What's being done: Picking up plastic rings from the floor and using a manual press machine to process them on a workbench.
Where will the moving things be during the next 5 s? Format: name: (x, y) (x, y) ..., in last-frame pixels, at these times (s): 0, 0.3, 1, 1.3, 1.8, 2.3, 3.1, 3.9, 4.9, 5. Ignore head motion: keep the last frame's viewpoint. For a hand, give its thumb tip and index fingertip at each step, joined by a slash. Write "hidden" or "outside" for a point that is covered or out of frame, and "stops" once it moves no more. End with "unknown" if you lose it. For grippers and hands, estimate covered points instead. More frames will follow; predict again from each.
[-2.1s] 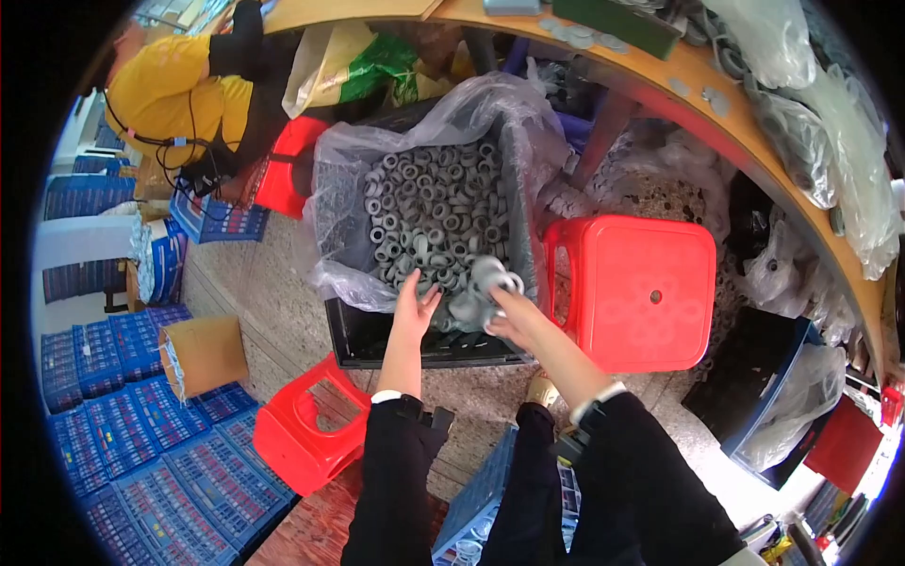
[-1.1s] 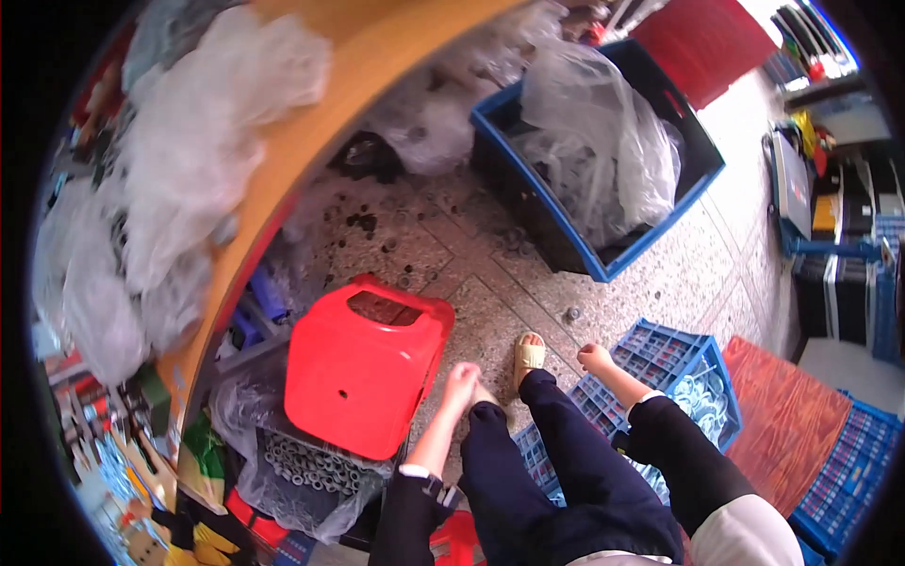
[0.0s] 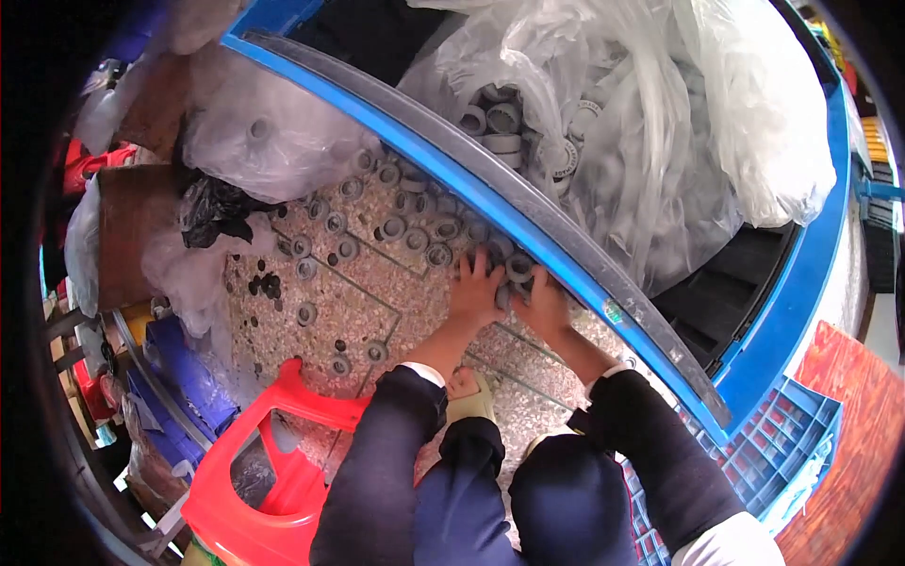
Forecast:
handful of grey plastic rings: (495, 276) (485, 288) (496, 272) (459, 277) (435, 261) (437, 261) (451, 242) (466, 447) outside outside
handful of grey plastic rings: (523, 275) (540, 287) (530, 269) (506, 266) (497, 254) (505, 275) (505, 297) (581, 469) outside outside
left hand: (500, 306)/(502, 262) (486, 312)/(488, 277) (506, 318)/(517, 280) (459, 306)/(468, 283) (438, 287)/(447, 258) (439, 282)/(445, 260) (448, 268)/(466, 244) (479, 452)/(470, 422) outside outside
right hand: (516, 298)/(534, 267) (534, 322)/(543, 281) (524, 284)/(521, 253) (503, 282)/(493, 251) (505, 278)/(481, 249) (509, 299)/(483, 270) (518, 331)/(487, 314) (568, 499)/(581, 435) outside outside

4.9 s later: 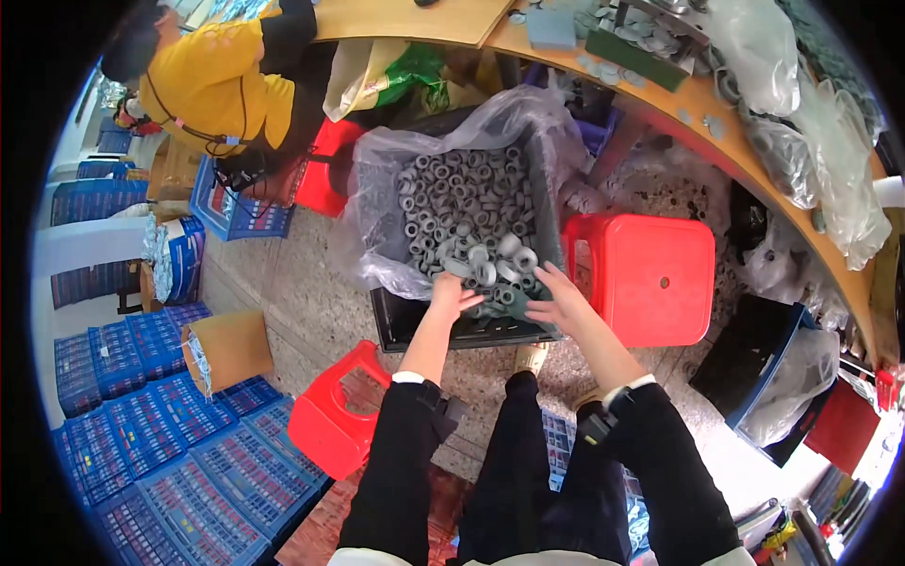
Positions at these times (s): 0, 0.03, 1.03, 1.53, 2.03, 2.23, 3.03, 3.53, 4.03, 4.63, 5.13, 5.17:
handful of grey plastic rings: hidden hidden hidden hidden hidden (661, 275) (645, 260) (681, 252) (694, 250) (710, 259) (725, 278) (726, 277)
handful of grey plastic rings: hidden hidden hidden hidden hidden (685, 326) (705, 298) (705, 318) (698, 311) (699, 312) (708, 303) (708, 302)
left hand: (465, 266)/(467, 267) (461, 264)/(462, 267) (578, 301)/(573, 300) (697, 359)/(691, 356) (673, 309)/(668, 287) (665, 290)/(662, 264) (644, 273)/(647, 247) (683, 259)/(684, 246) (692, 261)/(700, 242) (705, 262)/(711, 253) (722, 282)/(727, 275) (722, 282)/(727, 275)
right hand: (545, 273)/(552, 269) (537, 268)/(546, 265) (696, 401)/(684, 395) (688, 455)/(683, 451) (673, 367)/(678, 363) (676, 338)/(687, 326) (692, 303)/(704, 294) (696, 320)/(707, 312) (694, 318)/(702, 311) (692, 317)/(698, 310) (705, 314)/(706, 303) (705, 314)/(705, 303)

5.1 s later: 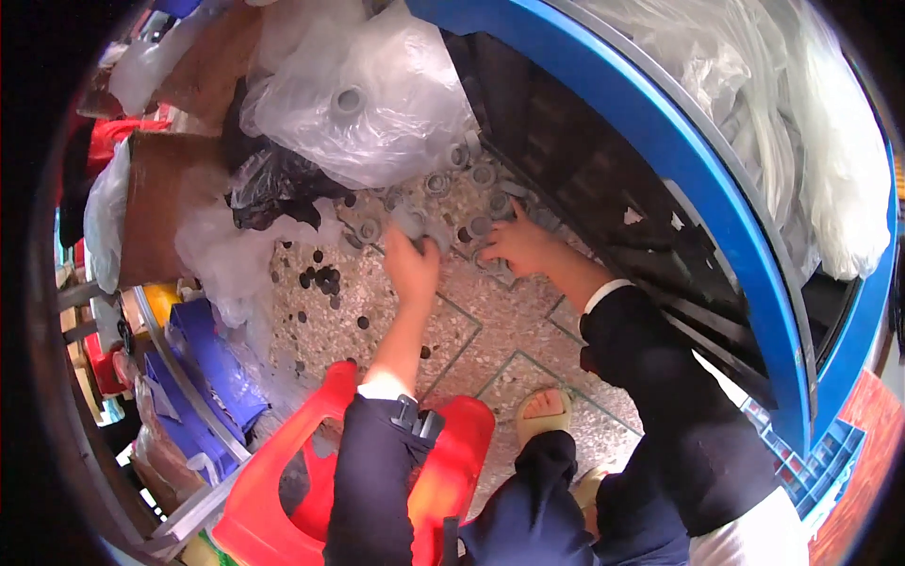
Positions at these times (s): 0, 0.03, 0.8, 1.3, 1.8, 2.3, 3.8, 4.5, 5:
handful of grey plastic rings: (417, 228) (415, 228) (473, 195) (496, 193) (511, 205) (485, 288) outside hidden hidden
handful of grey plastic rings: (492, 252) (490, 251) (535, 295) (554, 278) (548, 291) (582, 369) outside hidden hidden
left hand: (427, 238)/(411, 222) (426, 239)/(409, 223) (483, 212)/(471, 188) (496, 212)/(488, 181) (517, 226)/(506, 194) (497, 294)/(466, 274) outside outside outside
right hand: (515, 262)/(490, 260) (515, 263)/(490, 260) (552, 317)/(532, 301) (566, 296)/(554, 272) (566, 306)/(552, 284) (597, 390)/(587, 362) outside outside outside/(720, 555)

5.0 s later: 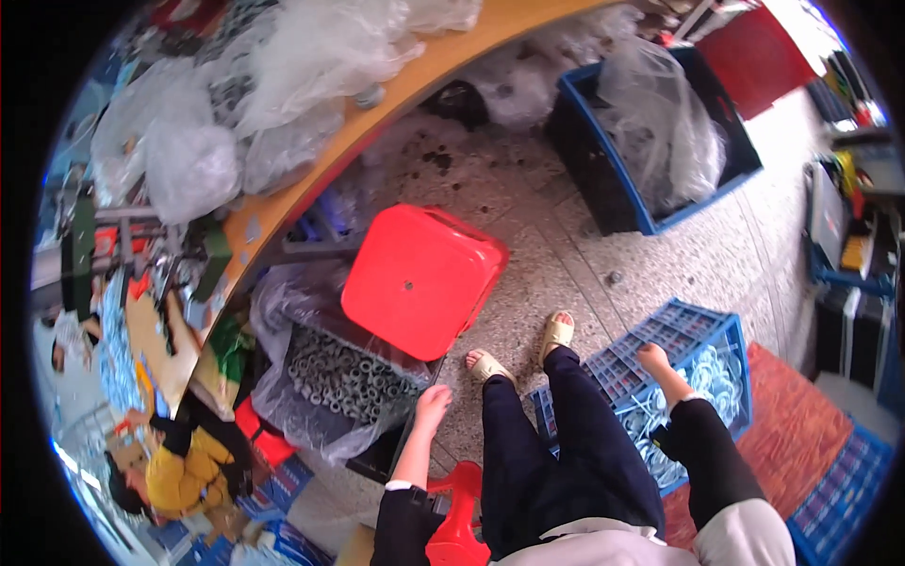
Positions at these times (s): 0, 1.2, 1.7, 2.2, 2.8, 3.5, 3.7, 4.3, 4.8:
red plastic stool: (421, 280) (426, 273) (469, 237) stops
black crate of grey rings: (344, 375) (351, 376) (337, 386) (340, 397) (364, 371) stops
clear plastic liner bag: (332, 365) (349, 357) (345, 367) (355, 366) (392, 347) (377, 350) (383, 341) (360, 363) (357, 376)
left hand: (448, 392)/(448, 387) (445, 379)/(435, 374) (436, 401)/(432, 391) (412, 422)/(411, 421) (412, 407)/(414, 406) (388, 422)/(388, 414) (392, 416)/(394, 407) (401, 447)/(399, 444) (414, 480)/(412, 472)
right hand: (635, 354)/(639, 351) (444, 296)/(445, 257) (491, 251)/(495, 217) (403, 358)/(397, 348) (439, 377)/(441, 386) (407, 397)/(408, 395) (421, 381)/(421, 381) (368, 381)/(347, 372) (414, 373)/(406, 362)

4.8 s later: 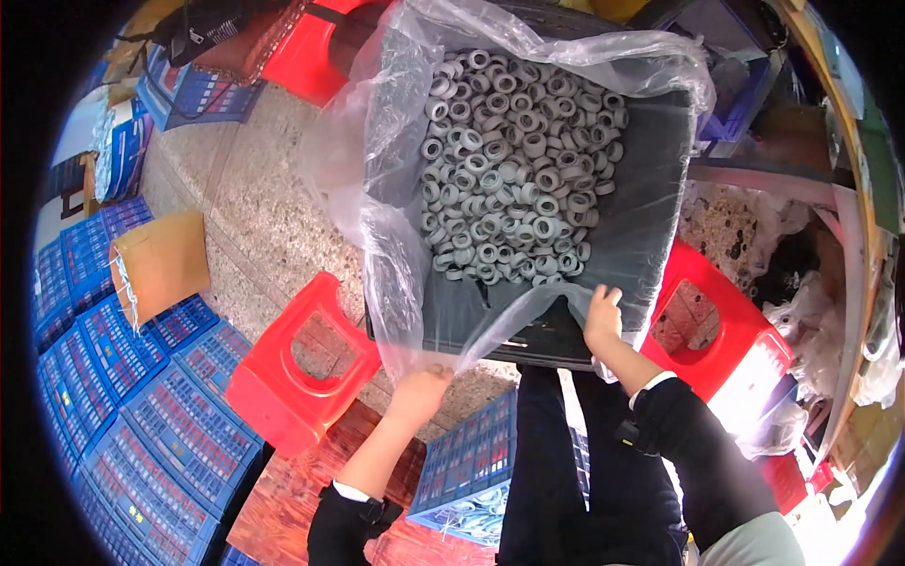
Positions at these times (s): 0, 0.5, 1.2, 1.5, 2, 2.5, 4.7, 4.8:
red plastic stool: (714, 333) (714, 333) (714, 333) (714, 333) (714, 333) (714, 333) (665, 429) (663, 431)
clear plastic liner bag: (516, 184) (519, 197) (525, 191) (519, 190) (525, 189) (604, 165) stops
left hand: (435, 387)/(444, 375) (429, 401)/(431, 397) (386, 335)/(375, 333) (384, 353)/(384, 352) (460, 349)/(435, 323) (524, 386)/(529, 377) (638, 296)/(645, 293) (637, 294)/(645, 289)
right hand: (592, 315)/(601, 296) (595, 404)/(597, 402) (635, 363)/(629, 364) (628, 392)/(629, 397) (626, 386)/(632, 386) (673, 416)/(683, 407) (656, 512)/(670, 509) (651, 514)/(666, 510)

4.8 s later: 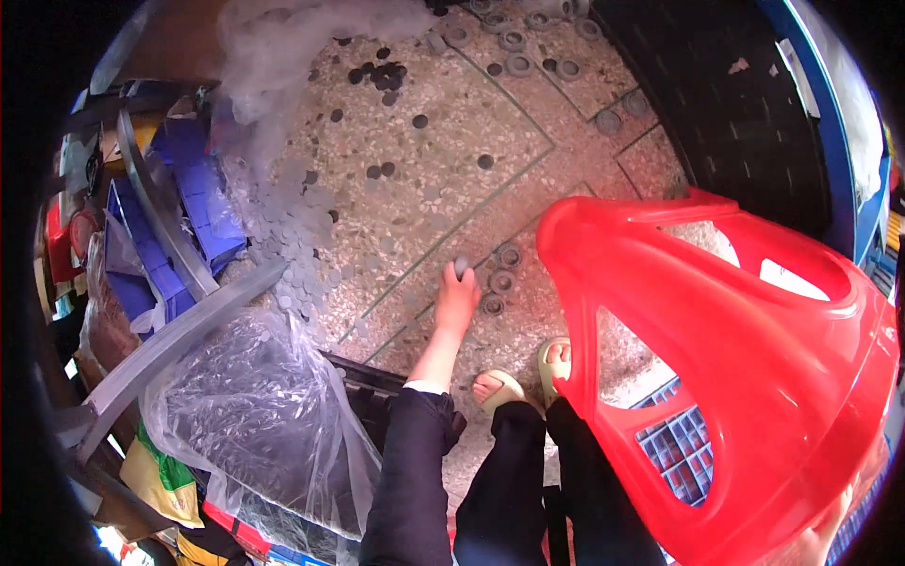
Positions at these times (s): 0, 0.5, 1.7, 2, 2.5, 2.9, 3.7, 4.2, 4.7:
red plastic stool: (721, 361) hidden hidden (724, 363) (721, 355) (718, 338) (728, 370) (423, 328) (309, 327)
handful of grey plastic rings: (462, 269) (480, 270) (497, 298) (495, 291) (509, 257) (510, 252) (302, 540) hidden hidden
left hand: (476, 293)/(469, 278) (494, 279)/(485, 270) (508, 323)/(507, 303) (516, 317)/(515, 297) (529, 288)/(537, 265) (534, 271)/(532, 254) (334, 544)/(301, 542) (346, 526)/(333, 524) (333, 546)/(307, 530)

